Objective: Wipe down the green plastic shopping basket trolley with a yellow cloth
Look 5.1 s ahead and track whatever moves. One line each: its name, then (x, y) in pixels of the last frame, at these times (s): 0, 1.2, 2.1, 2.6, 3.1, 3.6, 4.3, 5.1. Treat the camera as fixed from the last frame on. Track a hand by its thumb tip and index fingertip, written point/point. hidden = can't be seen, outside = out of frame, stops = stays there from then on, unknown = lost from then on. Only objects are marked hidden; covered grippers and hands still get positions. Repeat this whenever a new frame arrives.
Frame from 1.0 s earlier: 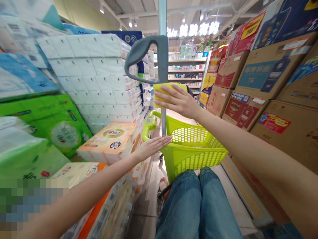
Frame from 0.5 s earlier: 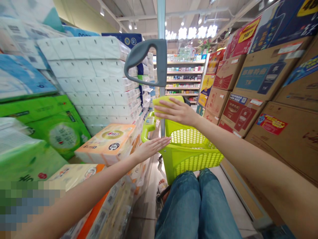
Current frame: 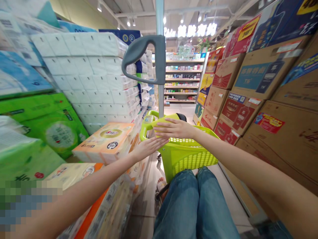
yellow cloth: (165, 123) (167, 116) (166, 122) (166, 114) (167, 95) (165, 108) (165, 108) (165, 98)
right hand: (166, 135)/(156, 134) (165, 124)/(154, 123) (166, 131)/(155, 133) (165, 125)/(153, 125) (165, 105)/(151, 102) (165, 119)/(153, 120) (165, 119)/(153, 119) (165, 108)/(151, 107)

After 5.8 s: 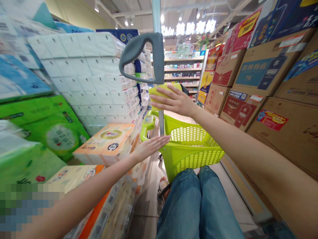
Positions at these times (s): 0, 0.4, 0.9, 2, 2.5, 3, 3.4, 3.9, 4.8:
yellow cloth: (165, 94) (166, 124) (166, 106) (166, 108) (165, 122) (166, 97) (165, 111) (165, 124) (165, 109)
right hand: (165, 106)/(151, 106) (167, 132)/(155, 135) (165, 116)/(152, 115) (165, 118)/(153, 118) (165, 131)/(154, 133) (165, 109)/(152, 107) (166, 122)/(154, 125) (166, 132)/(155, 135) (167, 120)/(155, 124)

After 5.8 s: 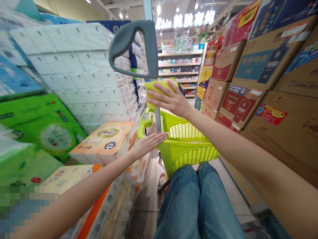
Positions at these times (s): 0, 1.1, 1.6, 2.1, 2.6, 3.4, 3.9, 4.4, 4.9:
yellow cloth: (161, 92) (176, 140) (194, 144) (175, 140) (191, 142) (195, 142) (194, 141) (179, 138) (178, 138)
left hand: (153, 142)/(167, 138) (169, 150)/(168, 137) (163, 149)/(167, 136) (165, 148)/(167, 136) (166, 150)/(169, 134) (165, 148)/(167, 133) stops
right hand: (161, 104)/(146, 101) (182, 149)/(173, 136) (198, 154)/(189, 140) (178, 151)/(170, 136) (195, 154)/(186, 138) (199, 151)/(192, 137) (197, 151)/(191, 137) (183, 148)/(176, 134) (182, 148)/(175, 134)

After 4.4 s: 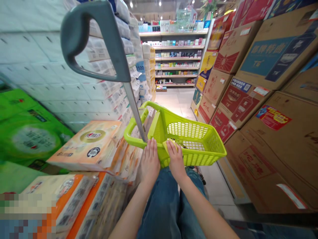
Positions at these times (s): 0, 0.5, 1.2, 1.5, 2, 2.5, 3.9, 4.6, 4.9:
yellow cloth: (169, 145) (168, 144) (172, 145) (169, 146) (170, 145) (185, 149) (163, 145) (162, 145) (180, 149)
right hand: (173, 155)/(166, 141) (172, 156)/(165, 140) (176, 157)/(171, 141) (173, 157)/(167, 141) (174, 157)/(169, 140) (189, 160)/(184, 144) (168, 158)/(162, 141) (166, 158)/(161, 140) (185, 161)/(179, 144)

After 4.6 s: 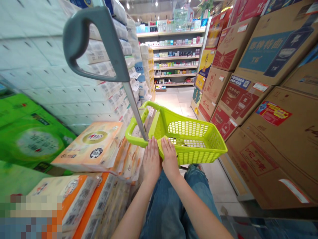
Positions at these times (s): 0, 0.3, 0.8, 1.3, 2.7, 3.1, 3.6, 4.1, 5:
yellow cloth: (163, 144) (181, 148) (163, 144) (187, 148) (178, 147) (176, 146) (184, 148) (163, 145) (165, 146)
right hand: (168, 157)/(162, 139) (186, 159)/(180, 142) (167, 156)/(161, 139) (190, 161)/(186, 142) (184, 160)/(177, 143) (180, 159)/(174, 141) (189, 161)/(183, 143) (167, 156)/(160, 139) (171, 157)/(164, 141)

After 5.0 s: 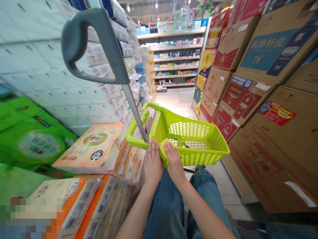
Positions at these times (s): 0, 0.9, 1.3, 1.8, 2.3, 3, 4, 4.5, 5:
yellow cloth: (165, 148) (171, 149) (188, 151) (177, 148) (177, 148) (187, 150) (173, 149) (169, 147) (178, 150)
right hand: (171, 159)/(164, 143) (177, 161)/(171, 145) (191, 164)/(187, 145) (183, 162)/(176, 144) (181, 161)/(175, 143) (193, 163)/(187, 146) (180, 160)/(172, 144) (174, 159)/(168, 141) (184, 161)/(177, 144)

